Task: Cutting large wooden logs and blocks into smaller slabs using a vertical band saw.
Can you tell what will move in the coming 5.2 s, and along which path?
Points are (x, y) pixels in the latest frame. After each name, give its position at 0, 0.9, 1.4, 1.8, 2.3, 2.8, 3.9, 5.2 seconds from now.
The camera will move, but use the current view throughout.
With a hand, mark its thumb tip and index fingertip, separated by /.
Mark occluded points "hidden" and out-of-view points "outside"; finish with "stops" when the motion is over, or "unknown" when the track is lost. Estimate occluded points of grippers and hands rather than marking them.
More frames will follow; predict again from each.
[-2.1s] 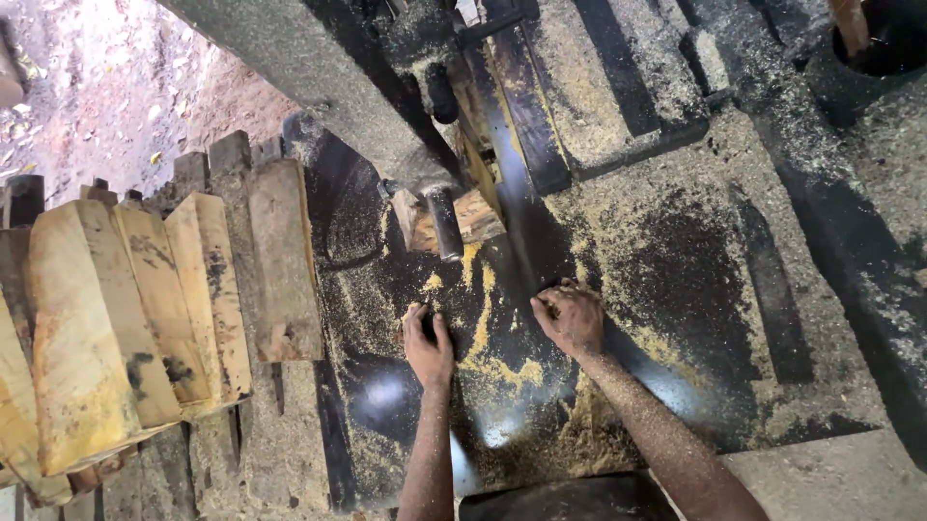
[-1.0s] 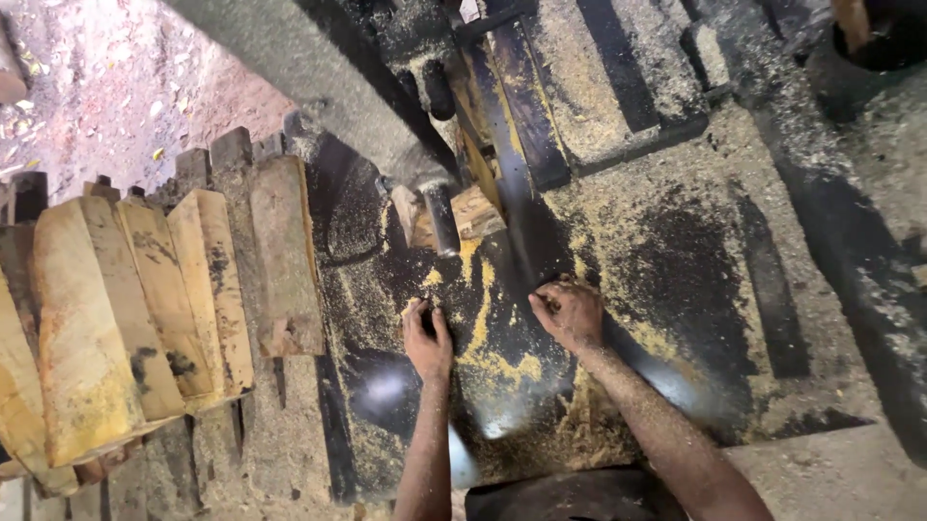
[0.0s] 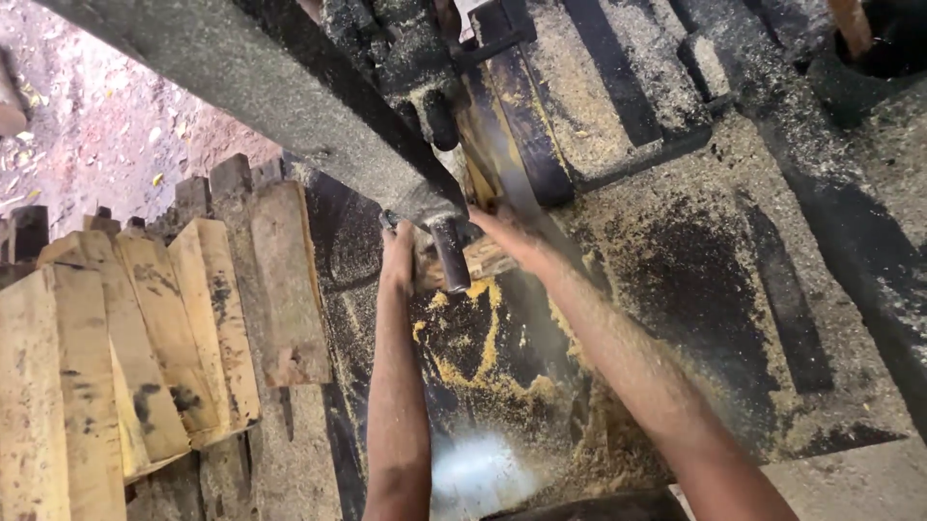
large bark-covered log: (452, 217) (432, 261) (442, 298) (447, 314) (422, 385) (411, 463) outside outside
thin yellow wood offcut: hidden hidden hidden hidden hidden hidden (476, 421) (471, 505)
left hand: (409, 218)/(387, 229) (71, 509)/(98, 471) (445, 320)/(396, 306) (449, 341)/(401, 322) (445, 373)/(398, 345) (437, 428)/(392, 391) outside (462, 485)/(410, 442)
right hand: (473, 205)/(481, 201) (476, 290)/(470, 276) (485, 320)/(484, 300) (491, 340)/(486, 317) (486, 383)/(498, 345) (481, 431)/(494, 389) outside outside/(519, 512)

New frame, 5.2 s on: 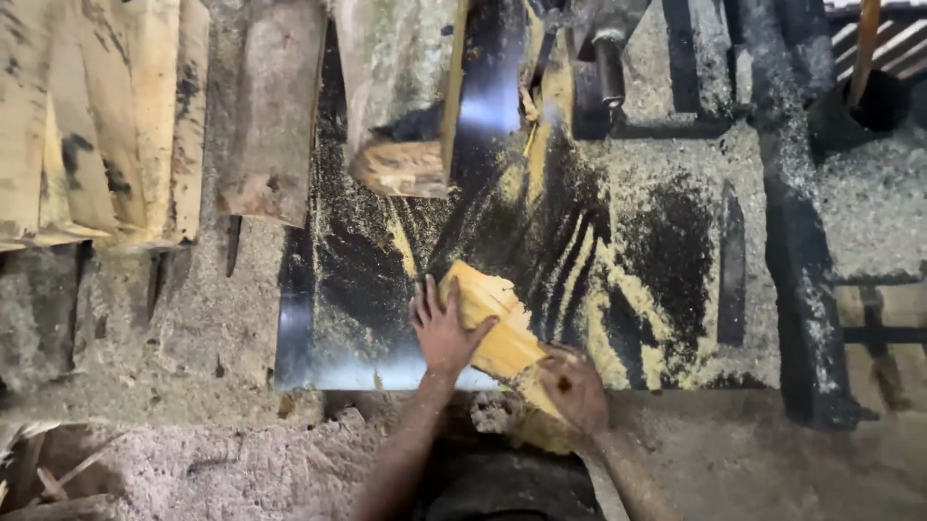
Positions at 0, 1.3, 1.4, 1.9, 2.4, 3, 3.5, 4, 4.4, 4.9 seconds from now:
large bark-covered log: (403, 80) (403, 80) (403, 80) (403, 80) (403, 80) (403, 80) (403, 80) (403, 80) (403, 80) (700, 40)
thin yellow wood offcut: (504, 336) (566, 354) (584, 357) (630, 363) (647, 382) hidden hidden hidden hidden hidden
left hand: (496, 320)/(450, 277) (538, 351)/(523, 330) (570, 380)/(560, 367) (561, 388)/(568, 382) (580, 406)/(566, 379) (358, 377)/(348, 359) (516, 308)/(493, 288) (514, 294)/(492, 277) (516, 301)/(494, 283) (539, 127)/(482, 137)
right hand: (537, 361)/(543, 346) (578, 346)/(575, 340) (582, 347)/(578, 339) (575, 376)/(571, 358) (556, 392)/(559, 381) (631, 321)/(631, 314) (629, 306)/(635, 312) (635, 304)/(637, 315) (635, 302)/(636, 312) (597, 113)/(656, 84)

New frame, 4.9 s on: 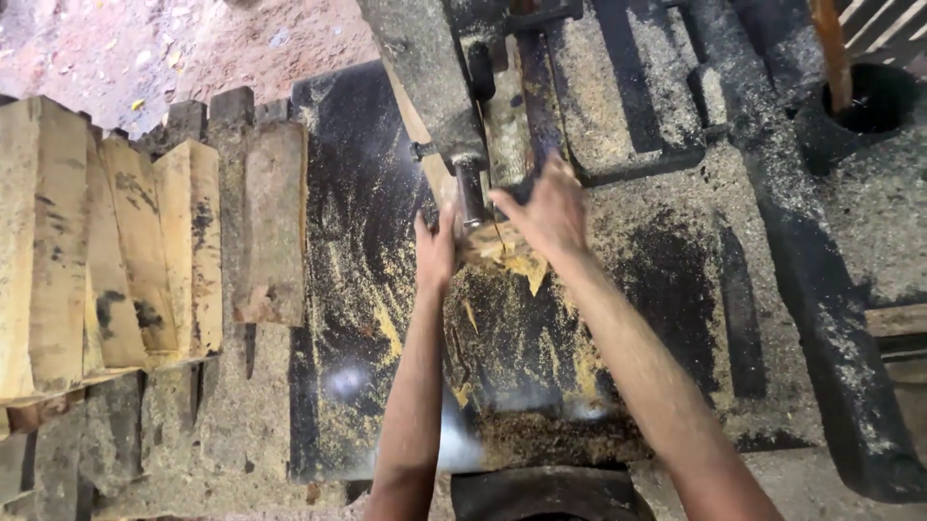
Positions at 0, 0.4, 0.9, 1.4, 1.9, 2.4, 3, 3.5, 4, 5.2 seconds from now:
large bark-covered log: (485, 152) (464, 145) (443, 194) (447, 214) (464, 231) (425, 322) (318, 256) (170, 145) stops
thick yellow slab with mossy bark edge: hidden hidden hidden hidden hidden hidden (545, 319) (516, 293) (444, 319) outside
left hand: (449, 204)/(411, 214) (465, 201)/(418, 205) (472, 248)/(420, 245) (473, 257)/(419, 255) (479, 261)/(432, 255) (504, 430)/(441, 385) (478, 359)/(442, 290) (506, 482)/(495, 393) (398, 481)/(422, 466) outside
right hand: (488, 192)/(559, 153) (470, 192)/(536, 151) (482, 237)/(549, 197) (491, 237)/(558, 205) (505, 237)/(561, 212) (519, 378)/(573, 330) (562, 477)/(641, 426) (519, 461)/(587, 424) outside/(420, 510) outside/(109, 507)

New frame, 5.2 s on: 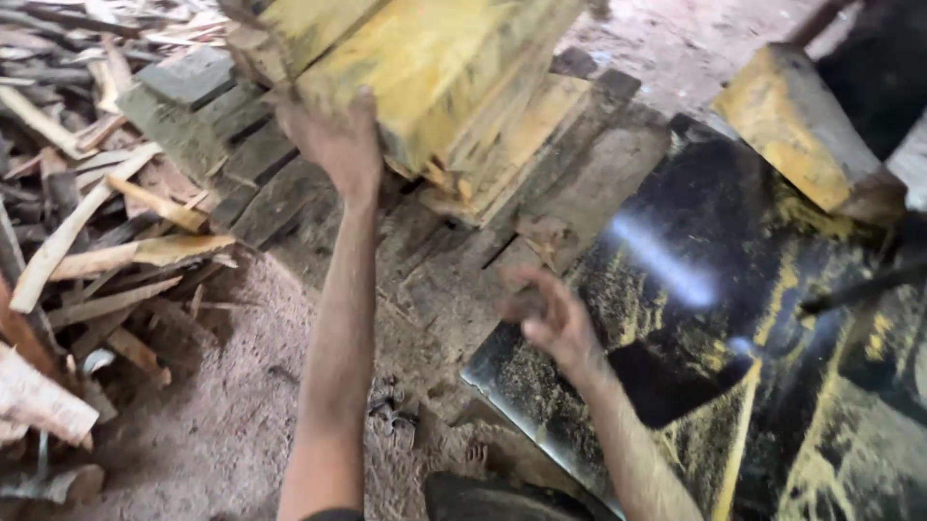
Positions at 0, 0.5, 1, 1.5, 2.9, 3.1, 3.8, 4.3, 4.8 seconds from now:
large bark-covered log: (804, 130) (804, 130) (804, 130) (804, 130) (804, 130) (804, 130) (804, 130) (804, 130) outside
thick yellow slab with mossy bark edge: (413, 58) (417, 31) (417, 31) (417, 31) (417, 31) (417, 31) hidden hidden hidden
long dark scraper strip: outside outside outside (838, 510) outside stops
left hand: (346, 97)/(272, 106) (462, 164)/(417, 127) outside (528, 369)/(531, 362) (585, 361)/(581, 359) (595, 362)/(586, 360) (606, 358)/(586, 363) (606, 363)/(584, 369) (789, 242)/(749, 225)
right hand: (530, 327)/(519, 270) (707, 520)/(745, 515) (736, 498)/(744, 494) outside (748, 499)/(752, 496) (750, 491)/(753, 487) (750, 474)/(751, 476) (756, 466)/(753, 475) (866, 283)/(891, 301)

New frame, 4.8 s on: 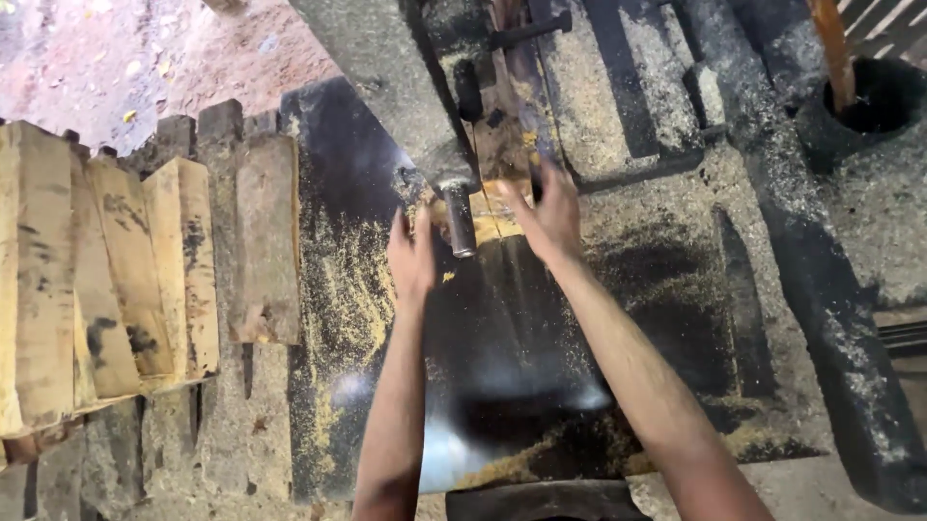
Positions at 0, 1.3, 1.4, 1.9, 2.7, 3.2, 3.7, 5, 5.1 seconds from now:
large bark-covered log: (485, 166) (463, 326) (464, 356) outside outside outside stops
thick yellow slab with brown bark edge: hidden hidden hidden hidden (540, 506) (468, 483) outside outside outside
left hand: (421, 210)/(397, 208) (499, 292)/(457, 262) (504, 313)/(460, 282) (517, 431)/(474, 374) (441, 419)/(395, 377) outside outside (232, 509)/(207, 490) (340, 493)/(319, 471)
right hand: (501, 189)/(544, 163) (512, 283)/(549, 256) (520, 304)/(559, 277) (539, 412)/(579, 372) outside outside outside (567, 508)/(561, 482) (602, 506)/(600, 482)

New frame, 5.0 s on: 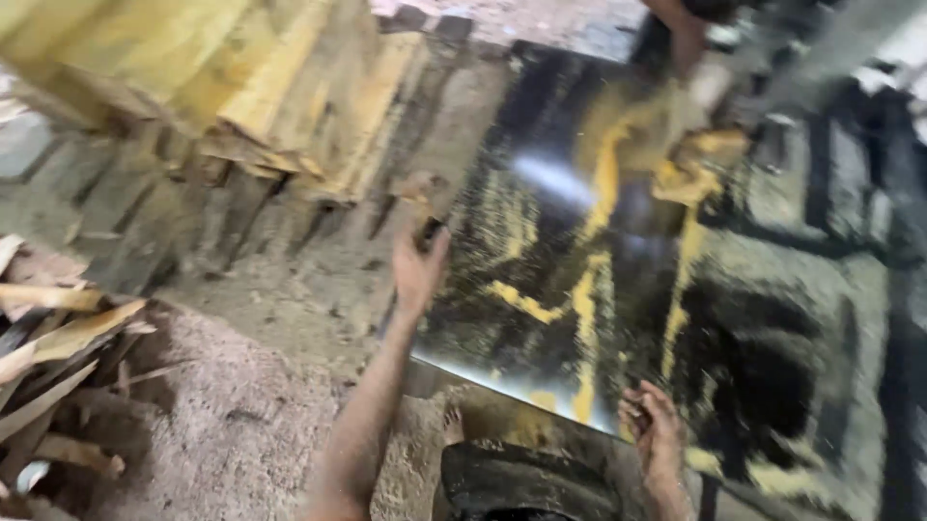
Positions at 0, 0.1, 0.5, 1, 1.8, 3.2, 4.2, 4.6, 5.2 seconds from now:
large bark-covered log: (702, 130) (702, 130) (702, 130) (702, 130) (705, 0) (682, 172) (644, 245) (513, 341) (381, 321)
left hand: (445, 234)/(425, 216) (498, 282)/(484, 262) (545, 336)/(535, 309) (569, 316)/(557, 292) (699, 217)/(673, 168) (512, 361)/(510, 364) (264, 277)/(274, 261) (393, 368)/(424, 359) (355, 377)/(347, 374)
right hand: (651, 397)/(645, 383) (674, 413)/(672, 403) (647, 390)/(659, 387) (658, 329)/(666, 331) (687, 171)/(748, 167) (667, 334)/(721, 315) (686, 380)/(779, 397) (610, 378)/(641, 346) (505, 231)/(483, 226)

